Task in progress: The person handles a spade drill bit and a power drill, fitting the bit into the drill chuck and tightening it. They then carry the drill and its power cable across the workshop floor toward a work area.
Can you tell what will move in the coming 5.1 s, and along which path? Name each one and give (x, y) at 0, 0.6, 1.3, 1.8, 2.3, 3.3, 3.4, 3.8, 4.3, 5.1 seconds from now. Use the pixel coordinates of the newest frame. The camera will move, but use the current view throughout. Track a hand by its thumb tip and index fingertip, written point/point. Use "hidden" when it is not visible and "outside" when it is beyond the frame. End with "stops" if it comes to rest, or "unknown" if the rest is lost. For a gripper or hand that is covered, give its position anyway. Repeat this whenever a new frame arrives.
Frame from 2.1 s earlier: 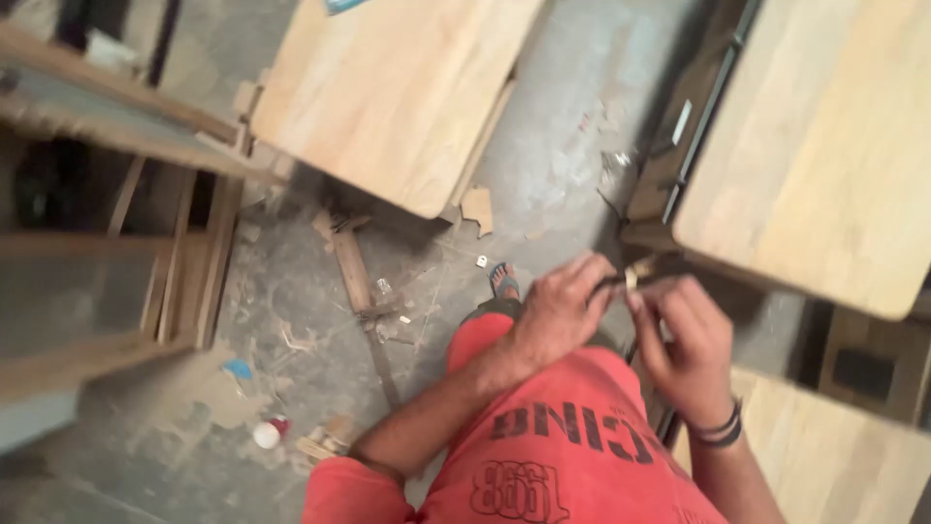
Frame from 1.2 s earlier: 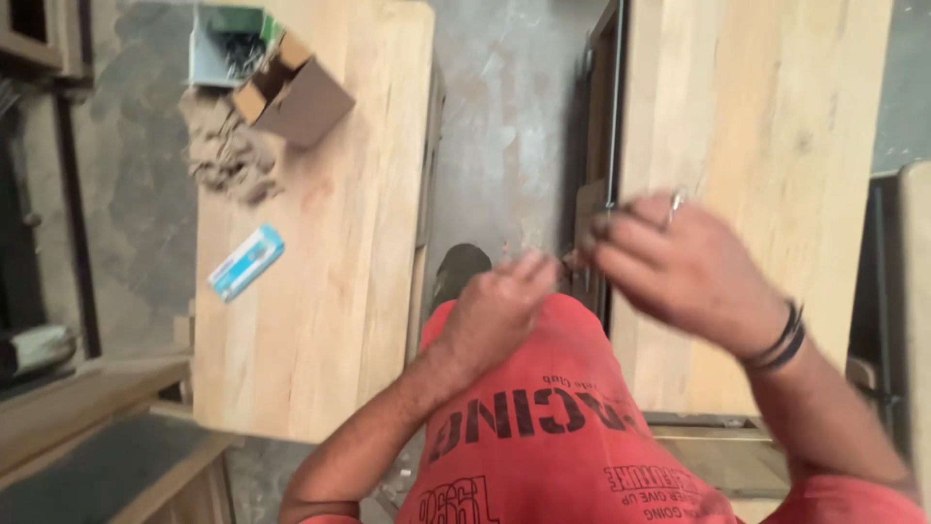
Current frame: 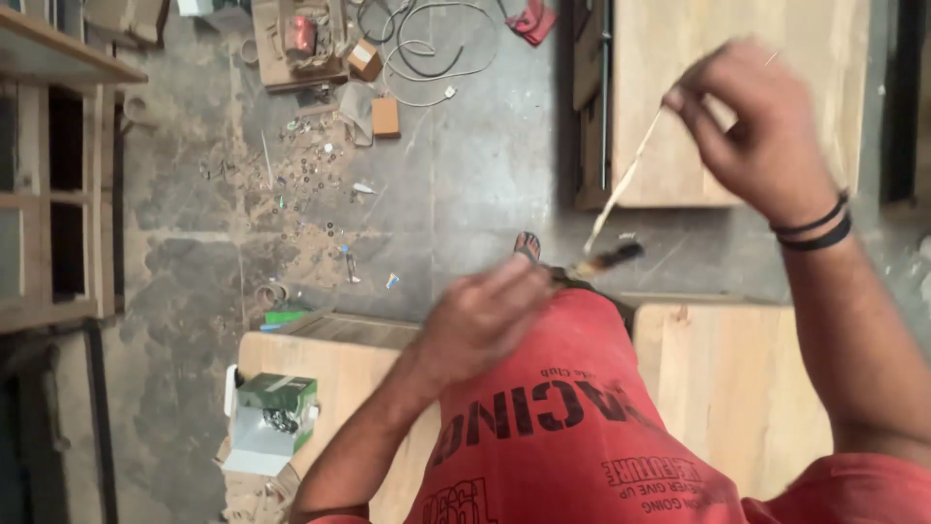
dark metal drill bit: (585, 268) outside outside outside outside outside outside outside outside outside
long strip of masking tape: (626, 178) (649, 10) hidden hidden hidden hidden hidden hidden hidden hidden
left hand: (539, 304)/(545, 279) outside outside outside outside outside outside outside outside outside
right hand: (671, 98)/(689, 99) outside outside outside outside outside outside outside outside outside

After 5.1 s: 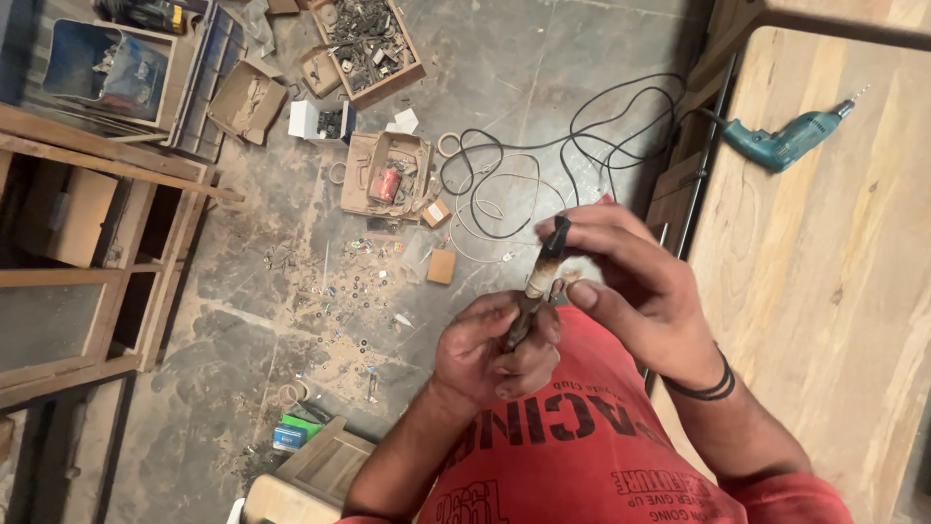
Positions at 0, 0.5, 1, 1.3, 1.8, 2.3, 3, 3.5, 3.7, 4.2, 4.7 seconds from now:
dark metal drill bit: (537, 285) (576, 268) (595, 266) (590, 272) (548, 306) (560, 343) (576, 315) (539, 352) (547, 349) (597, 291) (586, 291)
left hand: (502, 308)/(546, 338) (565, 298)/(598, 289) (571, 289)/(622, 294) (555, 297)/(600, 315) (516, 332)/(550, 303) (534, 338)/(571, 316) (590, 354)/(610, 304) (543, 342)/(555, 335) (552, 355)/(569, 328) (543, 316)/(572, 301) (568, 312)/(600, 311)
right hand: (577, 280)/(559, 239) (599, 276)/(591, 246) (625, 272)/(627, 244) (621, 295)/(654, 258) (607, 323)/(663, 284) (618, 346)/(657, 314) (629, 335)/(683, 312) (628, 358)/(655, 317) (627, 355)/(666, 330) (626, 302)/(695, 280) (628, 309)/(713, 276)

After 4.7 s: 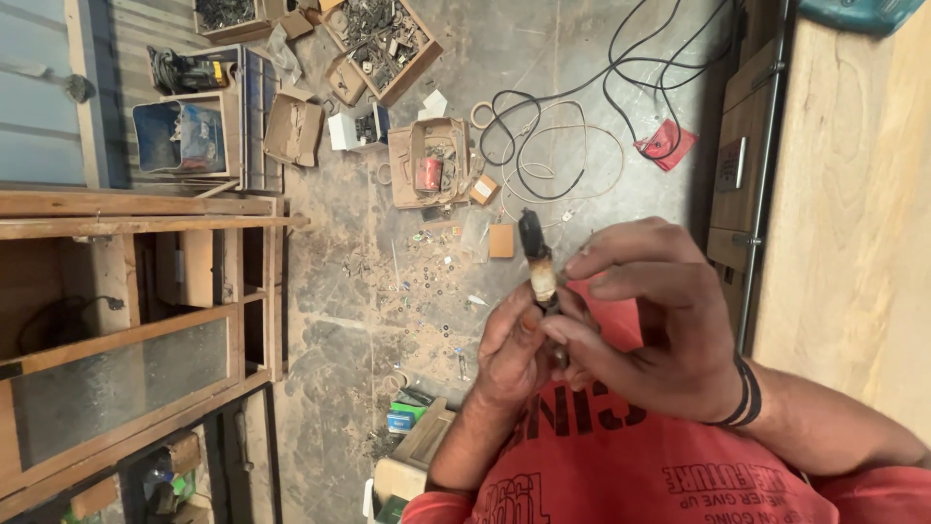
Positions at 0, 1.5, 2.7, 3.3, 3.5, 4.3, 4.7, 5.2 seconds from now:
dark metal drill bit: (544, 290) (571, 305) (560, 301) (559, 303) (562, 296) (554, 295) (576, 285) (575, 264)
left hand: (521, 319)/(569, 306) (577, 335)/(594, 315) (552, 341)/(580, 335) (560, 335)/(576, 325) (559, 332)/(575, 324) (562, 320)/(564, 292) (579, 303)/(573, 279) (576, 286)/(571, 263)
right hand: (548, 321)/(604, 282) (593, 333)/(605, 354) (583, 325)/(626, 315) (570, 327)/(594, 341) (578, 331)/(588, 339) (576, 315)/(613, 285) (593, 305)/(635, 277) (595, 294)/(619, 269)

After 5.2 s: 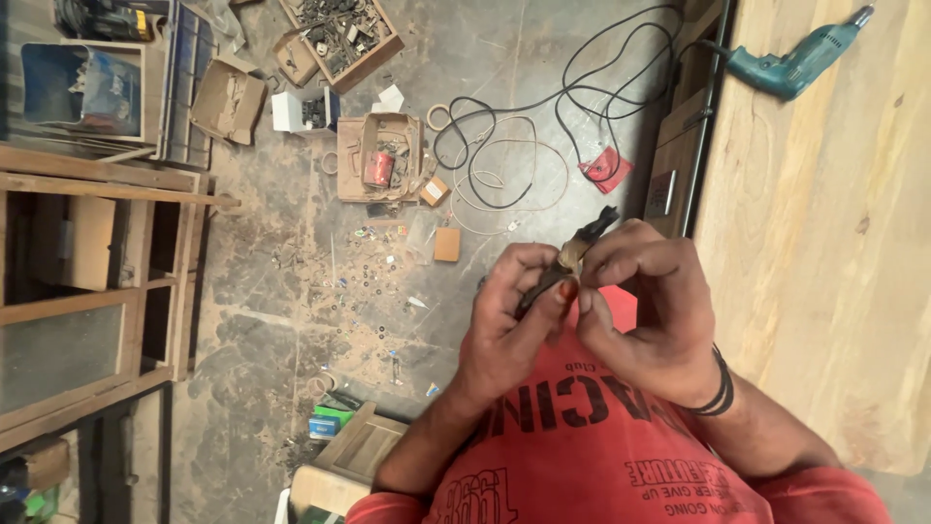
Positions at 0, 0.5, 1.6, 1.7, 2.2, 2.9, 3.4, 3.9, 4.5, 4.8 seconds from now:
dark metal drill bit: (564, 263) (569, 244) (570, 305) (578, 324) (551, 259) (560, 289) (550, 264) (553, 268) (547, 282) (560, 287)
strip of masking tape: (576, 271) (588, 249) (582, 292) (583, 301) (584, 266) (623, 215) (645, 216) (616, 225) hidden hidden
left hand: (560, 286)/(556, 262) (542, 270)/(543, 242) (540, 320)/(552, 299) (537, 335)/(557, 315) (532, 279)/(539, 258) (527, 319)/(554, 288) (521, 289)/(528, 275) (529, 294)/(534, 277) (544, 301)/(539, 283) (567, 300)/(553, 282)
right hand: (584, 295)/(617, 272) (623, 264)/(632, 254) (594, 274)/(598, 260) (599, 280)/(594, 276) (596, 276)/(578, 280) (670, 209)/(678, 197) (694, 210)/(686, 202) (662, 247)/(656, 234) (600, 257)/(594, 245) (604, 262)/(596, 246)

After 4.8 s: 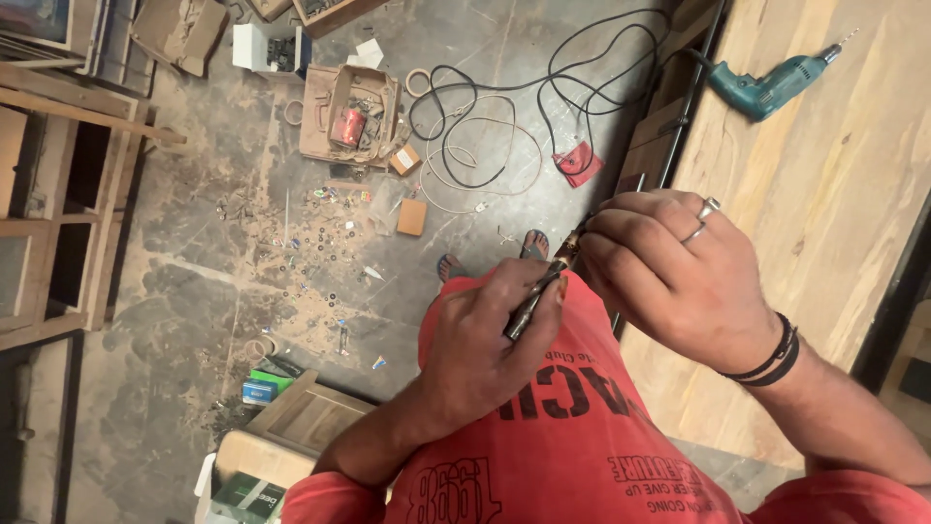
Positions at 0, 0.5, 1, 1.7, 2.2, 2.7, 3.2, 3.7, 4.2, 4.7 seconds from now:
dark metal drill bit: (550, 275) (552, 286) (546, 291) (580, 360) (539, 245) (533, 225) (541, 222) (548, 215) (547, 218) (567, 239)
brown crumpled tape wad: hidden hidden hidden (591, 243) (614, 258) (595, 204) (589, 232) (594, 247) hidden hidden
left hand: (555, 290)/(543, 269) (549, 301)/(542, 283) (527, 307)/(535, 279) (540, 357)/(567, 339) (509, 268)/(527, 245) (497, 241)/(543, 234) (523, 251)/(536, 217) (528, 244)/(549, 216) (512, 234)/(570, 226) (531, 266)/(567, 266)
right hand: (596, 253)/(591, 235) (602, 263)/(593, 240) (606, 313)/(591, 251) (618, 229)/(611, 231) (627, 242)/(630, 228) (642, 227)/(616, 213) (634, 237)/(619, 217) (624, 238)/(624, 224) (623, 239)/(621, 217) (573, 249)/(586, 246)

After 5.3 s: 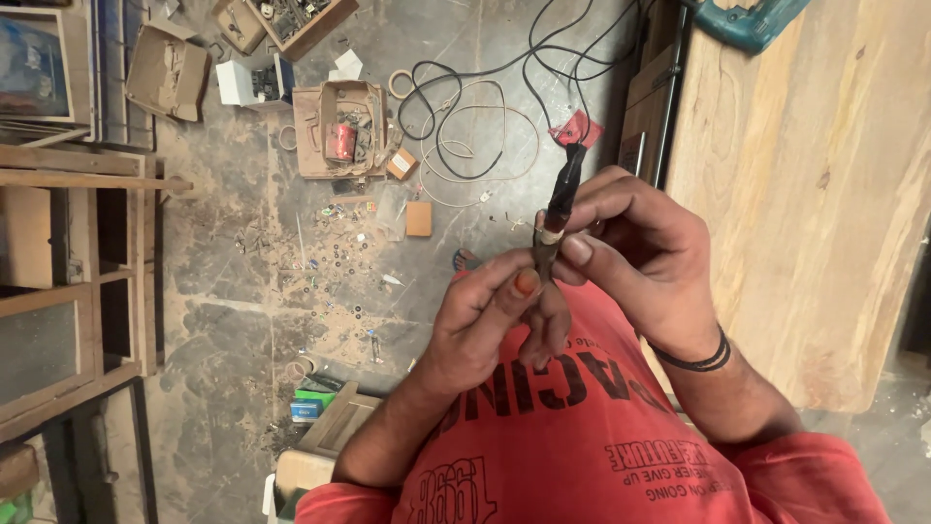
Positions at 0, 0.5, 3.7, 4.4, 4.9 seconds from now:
dark metal drill bit: (551, 230) (554, 241) (616, 152) (628, 249) (617, 247)
left hand: (522, 273)/(571, 274) (511, 271)/(566, 281) (516, 246)/(546, 214) (600, 285)/(636, 272) (588, 282)/(610, 239)
right hand: (573, 240)/(569, 219) (566, 255)/(574, 242) (609, 202)/(628, 198) (739, 447)/(731, 433) (708, 397)/(714, 413)

